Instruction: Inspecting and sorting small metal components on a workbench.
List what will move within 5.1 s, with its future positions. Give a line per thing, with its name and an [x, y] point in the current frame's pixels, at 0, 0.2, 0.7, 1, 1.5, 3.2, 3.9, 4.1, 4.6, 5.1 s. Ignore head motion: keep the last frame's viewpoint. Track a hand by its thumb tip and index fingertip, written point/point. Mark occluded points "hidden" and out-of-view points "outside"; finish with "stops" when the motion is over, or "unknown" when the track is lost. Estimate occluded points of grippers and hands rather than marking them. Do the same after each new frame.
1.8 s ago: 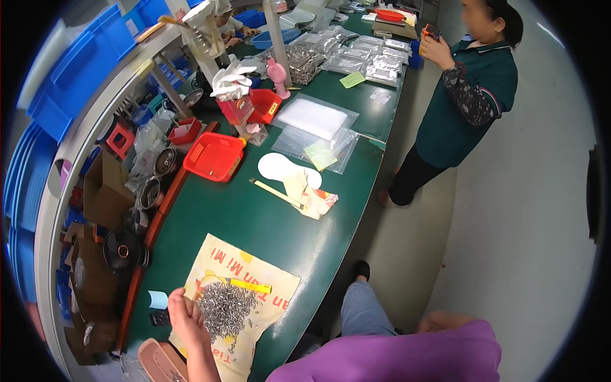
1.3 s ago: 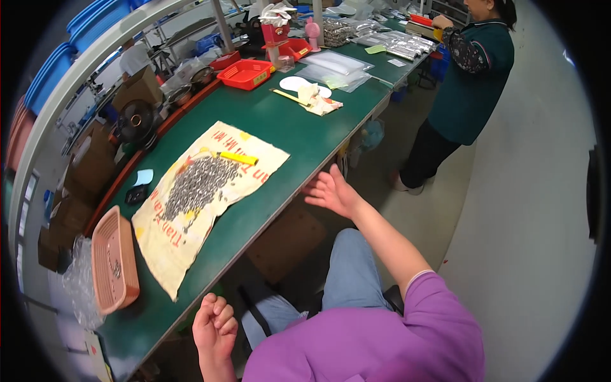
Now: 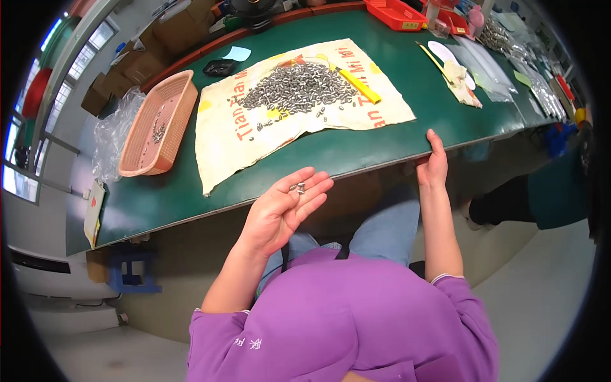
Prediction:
left hand: [298, 192]/[313, 168] [299, 194]/[312, 181] [195, 143]/[198, 133] [129, 139]/[134, 133] [181, 123]/[183, 107] [263, 154]/[259, 144] [260, 157]/[257, 147] stops
right hand: [431, 129]/[427, 125] [431, 127]/[428, 123] [436, 141]/[431, 136] [442, 142]/[436, 138] [427, 162]/[416, 165] [278, 148]/[273, 138] [281, 143]/[279, 137] [279, 144]/[279, 139] [276, 146]/[277, 141] [281, 136]/[274, 127]

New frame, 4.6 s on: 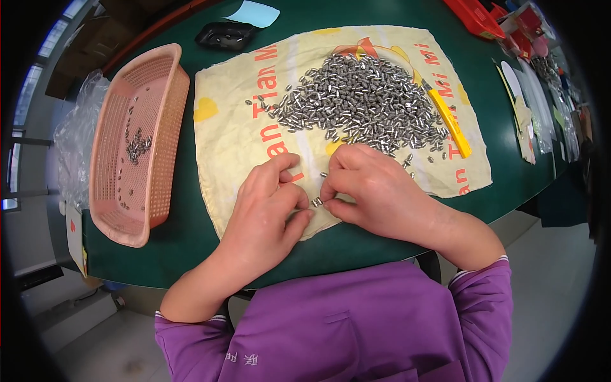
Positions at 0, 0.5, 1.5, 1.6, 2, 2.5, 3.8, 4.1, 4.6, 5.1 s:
right hand: [334, 202]/[336, 196] [341, 186]/[334, 175] [345, 192]/[339, 181] [345, 192]/[342, 183] [342, 195]/[342, 188] [340, 200]/[340, 195] [332, 206]/[332, 199] [334, 207]/[329, 193] [328, 210]/[324, 197] [329, 214]/[329, 204]

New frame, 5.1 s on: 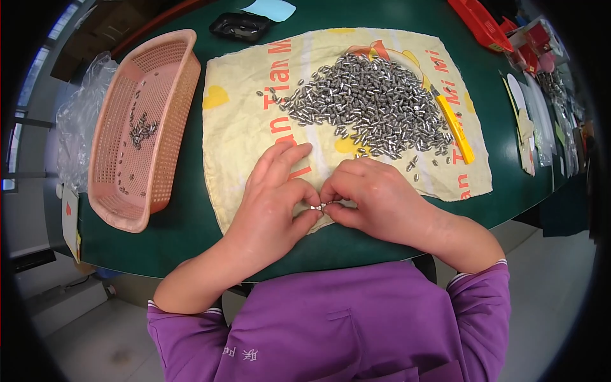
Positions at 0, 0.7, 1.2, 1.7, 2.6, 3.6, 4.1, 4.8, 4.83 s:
small bunch of silver metal pellets: [318, 207] [317, 207] [319, 207] [300, 191] [254, 153] hidden hidden hidden hidden
small bunch of silver metal pellets: hidden hidden hidden [342, 168] [342, 168] [328, 179] [330, 186] [317, 193] [314, 195]
left hand: [311, 213]/[307, 202] [303, 220]/[308, 177] [313, 223]/[325, 168] [317, 215]/[328, 199] [227, 139]/[249, 134] [302, 193]/[307, 173] [296, 213]/[298, 172] [309, 205]/[304, 188] [308, 205]/[304, 188]
right hand: [333, 211]/[333, 200] [338, 210]/[333, 200] [337, 211]/[330, 199] [355, 151]/[351, 141] [347, 159]/[341, 150] [336, 186]/[334, 172] [342, 195]/[343, 181] [334, 197]/[331, 187] [334, 197]/[332, 186]

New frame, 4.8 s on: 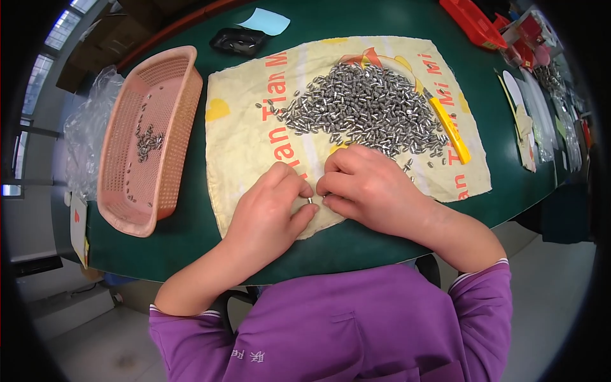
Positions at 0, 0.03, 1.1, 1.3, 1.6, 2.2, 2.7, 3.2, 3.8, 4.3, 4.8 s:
left hand: [308, 210]/[303, 194] [308, 210]/[302, 194] [310, 211]/[308, 195] [313, 211]/[309, 195] [312, 211]/[308, 195] [313, 210]/[309, 194] [313, 208]/[308, 194] [312, 208]/[308, 193] [301, 215]/[293, 202] [297, 215]/[290, 203] [305, 215]/[300, 203]
right hand: [332, 202]/[328, 192] [331, 201]/[329, 191] [338, 199]/[333, 192] [339, 196]/[338, 189] [336, 204]/[340, 195] [344, 199]/[341, 187] [345, 195]/[339, 189] [335, 192]/[326, 189] [351, 192]/[343, 196] [344, 193]/[336, 195] [350, 186]/[341, 186]

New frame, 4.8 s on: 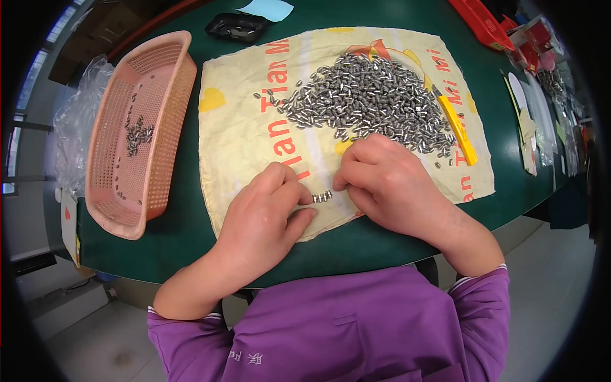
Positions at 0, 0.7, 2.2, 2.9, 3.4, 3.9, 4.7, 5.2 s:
left hand: [305, 214]/[301, 202] [311, 214]/[309, 200] [306, 208]/[305, 191] [309, 212]/[309, 197] [310, 215]/[316, 176] [310, 215]/[318, 156] [320, 211]/[336, 197] [158, 136]/[158, 129]
right hand: [355, 185]/[346, 185] [351, 187]/[343, 181] [336, 201]/[336, 191] [336, 211]/[334, 198] [342, 203]/[339, 191] [341, 206]/[342, 198] [356, 153]/[355, 142] [361, 139]/[358, 129]

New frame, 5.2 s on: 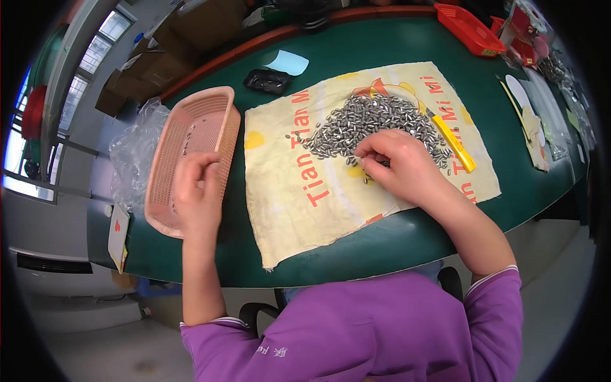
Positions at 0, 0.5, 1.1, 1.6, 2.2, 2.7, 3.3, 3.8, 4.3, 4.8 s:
small bunch of silver metal pellets: hidden hidden [336, 188] [337, 204] [339, 211] stops
left hand: [214, 165]/[214, 160] [269, 170]/[266, 148] [328, 209]/[332, 176] [331, 217]/[330, 198] [331, 219]/[333, 207] [331, 219]/[330, 207] [334, 225]/[326, 213] [335, 223]/[328, 210] [329, 226]/[325, 212] [330, 226]/[325, 217]
right hand: [366, 163]/[363, 155] [368, 161]/[364, 144] [361, 193]/[354, 180] [360, 200]/[354, 191] [359, 208]/[354, 204] [358, 208]/[353, 200] [359, 216]/[359, 205] [365, 206]/[363, 200] [360, 207]/[357, 201] [361, 210]/[360, 205]

